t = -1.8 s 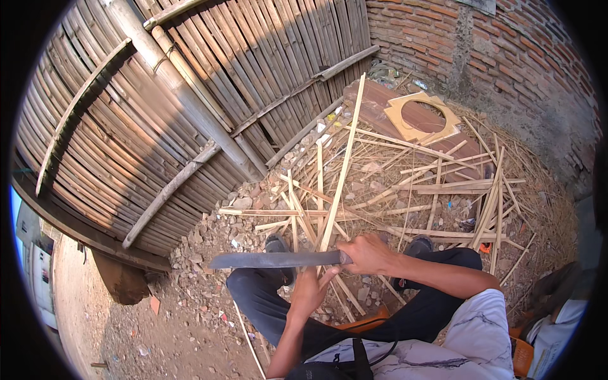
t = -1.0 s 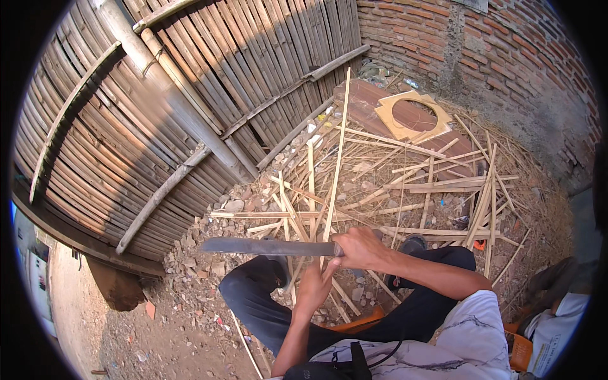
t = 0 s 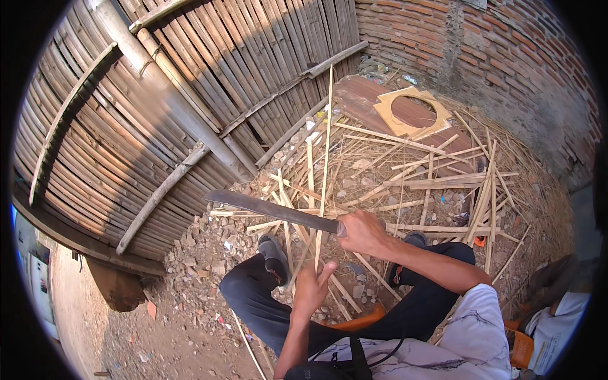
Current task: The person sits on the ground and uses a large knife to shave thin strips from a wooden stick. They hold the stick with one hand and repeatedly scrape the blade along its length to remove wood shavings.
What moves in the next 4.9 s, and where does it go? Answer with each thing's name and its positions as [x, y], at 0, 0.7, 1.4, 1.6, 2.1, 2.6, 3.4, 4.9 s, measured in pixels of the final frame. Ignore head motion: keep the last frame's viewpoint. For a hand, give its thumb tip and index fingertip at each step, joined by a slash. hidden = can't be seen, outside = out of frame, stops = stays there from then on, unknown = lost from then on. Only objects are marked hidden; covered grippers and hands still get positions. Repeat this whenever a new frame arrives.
large knife (machete): [288, 215] [287, 220] [282, 236] [301, 193] [335, 158] [310, 193] [395, 144] [276, 248]
long flat bamboo strip: [325, 176] [329, 178] [331, 181] [329, 189] [329, 206] [332, 207] [323, 260] [326, 182]
left hand: [334, 263]/[324, 268] [336, 266]/[321, 272] [330, 271]/[315, 279] [330, 277]/[316, 286] [319, 292]/[310, 301] [313, 297]/[305, 302] [293, 343]/[281, 336] [328, 265]/[325, 274]
right hand: [342, 241]/[345, 234] [345, 239]/[348, 236] [340, 246]/[346, 245] [352, 218]/[359, 221] [370, 194]/[376, 194] [357, 208]/[361, 207] [411, 171]/[415, 176] [336, 252]/[334, 246]

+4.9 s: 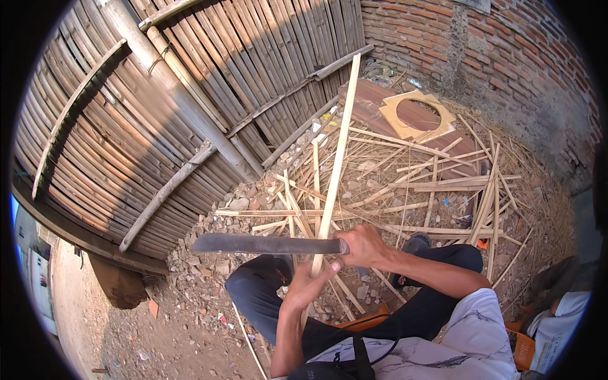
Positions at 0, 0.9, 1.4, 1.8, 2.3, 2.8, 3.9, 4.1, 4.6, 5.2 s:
large knife (machete): [283, 245] [294, 213] [372, 186] [341, 218] [347, 216] [358, 230] [354, 228] [358, 244] [368, 235] [381, 193]
long flat bamboo strip: [334, 180] [338, 184] [259, 271] [298, 240] [315, 216] [319, 215] [323, 213] [321, 207] [334, 185] [337, 182]
left hand: [335, 263]/[332, 271] [320, 266]/[317, 263] [276, 270]/[273, 268] [318, 243]/[318, 240] [306, 149]/[295, 134] [282, 140]/[288, 180] [300, 139]/[301, 176] [282, 125]/[283, 168] [317, 115]/[311, 148] [327, 110]/[317, 140]
right hand: [343, 250]/[341, 244] [337, 247]/[348, 246] [363, 215]/[365, 227] [338, 258]/[330, 252] [338, 251]/[334, 249] [370, 247]/[358, 272] [367, 247]/[359, 275] [369, 259]/[363, 283] [377, 251]/[367, 274] [387, 213]/[369, 236]

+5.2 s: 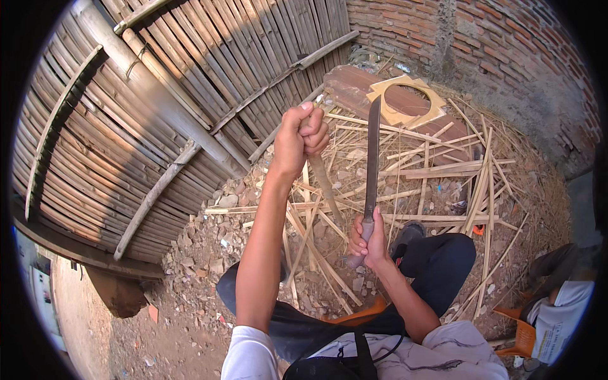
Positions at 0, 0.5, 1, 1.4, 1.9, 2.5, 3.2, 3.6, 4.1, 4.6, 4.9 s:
large knife (machete): [371, 185] [349, 179] [336, 187] [369, 183] [357, 182] [357, 185] [351, 196] [345, 196] [360, 170] [337, 182] [341, 175]
long flat bamboo strip: [322, 179] [309, 181] [311, 181] [296, 180] [297, 182] [301, 181] [287, 185] stops
left hand: [307, 101]/[298, 134] [283, 107]/[281, 139] [285, 109]/[283, 141] [254, 111]/[259, 141] [255, 114]/[258, 144] [262, 111]/[265, 142] [232, 122]/[240, 146] [227, 126]/[238, 148] stops
right hand: [379, 206]/[361, 230] [357, 203]/[343, 230] [348, 207]/[338, 235] [377, 198]/[358, 222] [369, 196]/[354, 227] [359, 210]/[345, 238] [362, 204]/[350, 232] [356, 200]/[346, 228] [365, 190]/[347, 218] [346, 206]/[331, 231] [349, 199]/[335, 228]

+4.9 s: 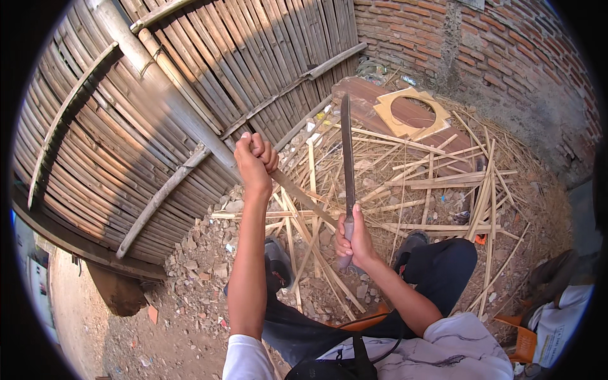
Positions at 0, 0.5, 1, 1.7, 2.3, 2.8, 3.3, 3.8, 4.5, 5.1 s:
large knife (machete): [350, 182] [331, 193] [326, 207] [349, 243] [342, 232] [351, 243] [352, 196] [348, 191] [352, 190] [340, 205]
long flat bamboo strip: [295, 191] [306, 192] [304, 190] [311, 190] [317, 188] [314, 189] [313, 189] [310, 187] [305, 188] [303, 190]
left hand: [246, 131]/[253, 156] [262, 128]/[268, 154] [260, 129]/[268, 156] [265, 125]/[272, 152] [272, 118]/[278, 144] [267, 119]/[273, 145] [275, 119]/[273, 148] [267, 118]/[272, 143] [257, 122]/[261, 148] [256, 124]/[261, 149]
right hand: [358, 205]/[343, 233] [342, 211]/[335, 239] [338, 224]/[337, 248] [350, 265]/[355, 267] [350, 253]/[354, 268] [359, 258]/[357, 276] [362, 210]/[351, 233] [354, 214]/[342, 237] [354, 215]/[343, 237] [348, 218]/[340, 242]

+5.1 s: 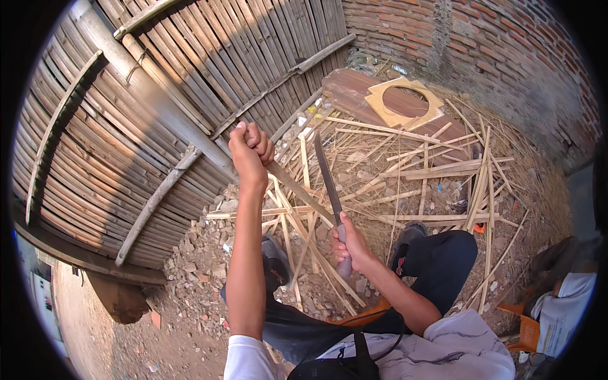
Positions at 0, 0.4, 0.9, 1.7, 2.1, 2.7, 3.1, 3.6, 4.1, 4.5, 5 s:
large knife (machete): [334, 199] [348, 184] [324, 193] [325, 203] [324, 201] [323, 196] [340, 206] [357, 183] [331, 212] [329, 201] [333, 188]
long flat bamboo strip: [295, 186] [299, 185] [307, 182] [301, 184] [302, 187] [302, 185] [306, 185] [303, 182] [297, 185] [291, 187] [303, 184]
left hand: [243, 120]/[249, 146] [252, 116]/[257, 143] [261, 111]/[266, 138] [257, 117]/[263, 144] [256, 121]/[262, 149] [254, 119]/[262, 146] [259, 115]/[265, 143] [254, 114]/[260, 142] [248, 118]/[254, 144] [238, 120]/[244, 147] [251, 118]/[257, 144]
right hand: [344, 212]/[337, 237] [353, 203]/[342, 227] [346, 204]/[341, 229] [337, 214]/[336, 238] [333, 213]/[330, 236] [335, 206]/[331, 229] [347, 216]/[342, 240] [358, 205]/[350, 230] [341, 223]/[339, 247] [341, 216]/[340, 240] [341, 213]/[336, 236]

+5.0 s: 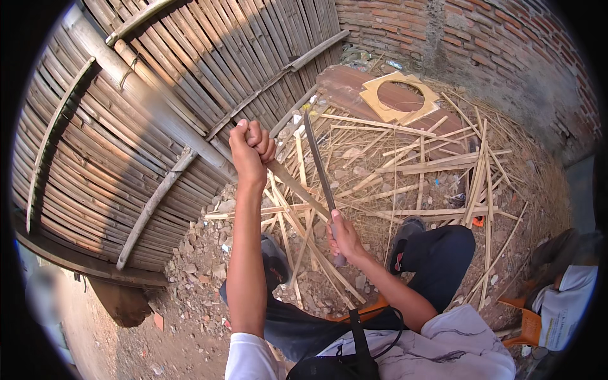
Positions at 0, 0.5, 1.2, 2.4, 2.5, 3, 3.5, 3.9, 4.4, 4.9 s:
large knife (machete): [326, 186] [316, 198] [321, 206] [328, 221] [341, 237] [342, 239] [326, 227] [349, 243] [326, 231] [351, 250]
left hand: [240, 120]/[247, 146] [248, 121]/[253, 148] [244, 120]/[249, 149] [252, 113]/[257, 140] [252, 112]/[257, 140] [245, 118]/[252, 144] stops
right hand: [334, 211]/[331, 234] [329, 213]/[329, 234] [332, 227]/[337, 244] [344, 246]/[339, 262] [348, 248]/[344, 263] [344, 252]/[342, 264] [333, 258]/[341, 263] [344, 265]/[348, 271] [336, 263]/[342, 267] [346, 269]/[348, 272]

